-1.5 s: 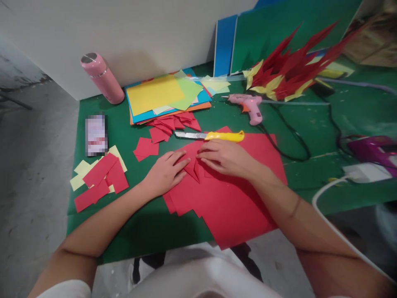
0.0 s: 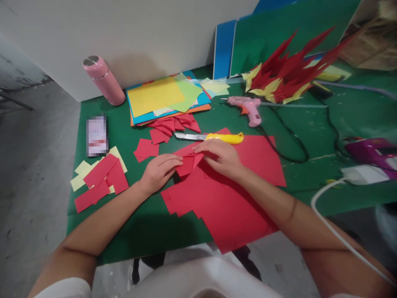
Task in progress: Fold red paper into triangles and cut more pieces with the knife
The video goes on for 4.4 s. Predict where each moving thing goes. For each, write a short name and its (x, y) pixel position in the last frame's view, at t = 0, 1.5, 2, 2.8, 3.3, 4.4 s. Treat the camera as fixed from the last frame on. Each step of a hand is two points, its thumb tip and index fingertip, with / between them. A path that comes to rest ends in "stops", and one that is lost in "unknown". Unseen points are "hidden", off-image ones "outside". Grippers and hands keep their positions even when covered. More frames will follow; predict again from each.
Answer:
right hand: (203, 153)/(192, 153) (188, 172)/(188, 170) (189, 167)/(189, 168) (189, 162)/(193, 165) (190, 162)/(195, 164) (189, 161)/(194, 161)

